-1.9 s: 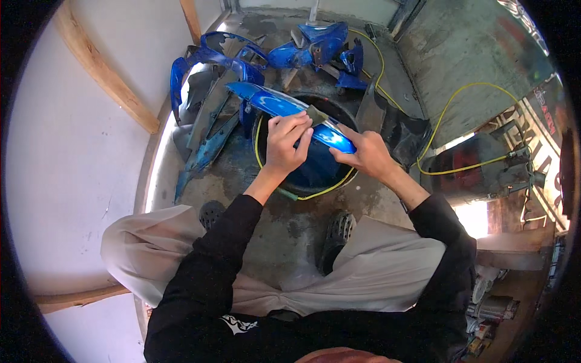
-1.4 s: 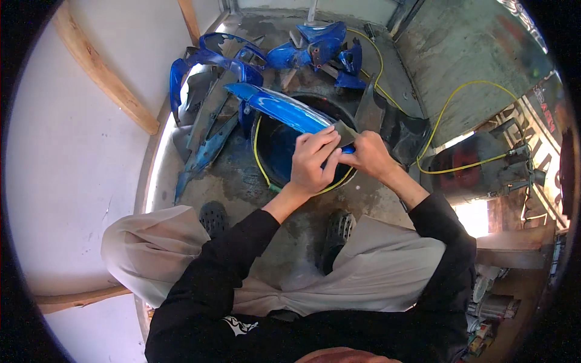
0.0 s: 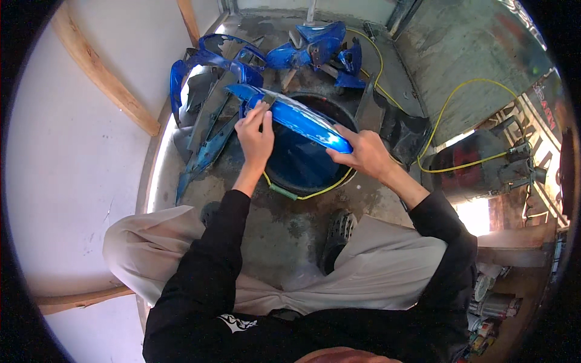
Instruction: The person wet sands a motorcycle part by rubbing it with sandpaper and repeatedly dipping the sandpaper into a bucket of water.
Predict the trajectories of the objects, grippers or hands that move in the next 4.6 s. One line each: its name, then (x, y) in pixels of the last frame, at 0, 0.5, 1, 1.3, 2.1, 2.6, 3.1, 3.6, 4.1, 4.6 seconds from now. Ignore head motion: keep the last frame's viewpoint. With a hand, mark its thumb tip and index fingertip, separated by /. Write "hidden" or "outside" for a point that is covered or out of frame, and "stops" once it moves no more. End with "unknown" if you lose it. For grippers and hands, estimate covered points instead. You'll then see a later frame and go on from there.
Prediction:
dark folded sandpaper: (269, 100) (277, 100) (278, 100) (329, 129) (291, 102) (293, 100) (321, 117) (265, 111) (296, 153) (299, 161)
left hand: (271, 111)/(271, 104) (279, 113)/(280, 106) (279, 113)/(280, 106) (317, 140)/(320, 131) (292, 117)/(294, 110) (294, 115)/(296, 108) (312, 125)/(313, 118) (253, 108)/(263, 108) (302, 145)/(296, 143) (295, 163)/(289, 151)

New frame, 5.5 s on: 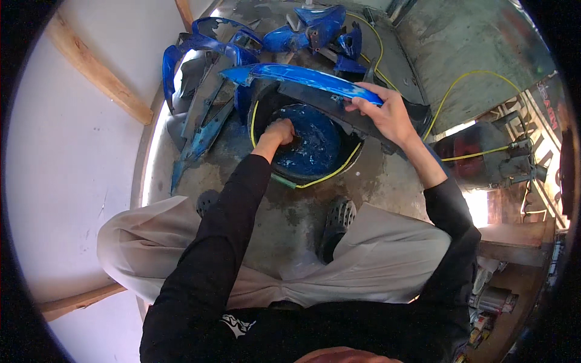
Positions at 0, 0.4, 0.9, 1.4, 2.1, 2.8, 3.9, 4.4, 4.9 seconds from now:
long blue motorcycle fairing panel: (318, 84) (315, 88) (319, 93) (313, 91) (321, 90) (329, 87) (320, 88) (321, 86) (323, 97)
dark folded sandpaper: (293, 141) (290, 129) (299, 147) (283, 133) (307, 134) (353, 68) hidden (299, 141) (323, 82)
left hand: (287, 134)/(289, 129) (282, 130)/(283, 122) (289, 139)/(295, 133) (281, 130)/(283, 124) (296, 133)/(304, 130) (337, 59)/(348, 63) (284, 132)/(287, 120) (294, 139)/(304, 137) (309, 78)/(323, 77)
right hand: (352, 97)/(350, 85) (351, 106)/(351, 89) (350, 113)/(351, 95) (347, 112)/(348, 93) (350, 105)/(352, 87) (354, 97)/(352, 83) (337, 101)/(334, 79) (343, 96)/(339, 77) (339, 97)/(335, 83)

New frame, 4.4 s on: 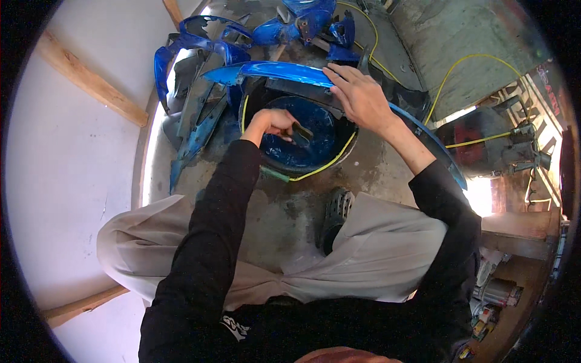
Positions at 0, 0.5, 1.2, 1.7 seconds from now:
dark folded sandpaper: (301, 135) (321, 76) (299, 80) hidden
left hand: (296, 134)/(306, 131) (306, 72)/(320, 71) (286, 65)/(304, 65) (298, 127)/(300, 118)

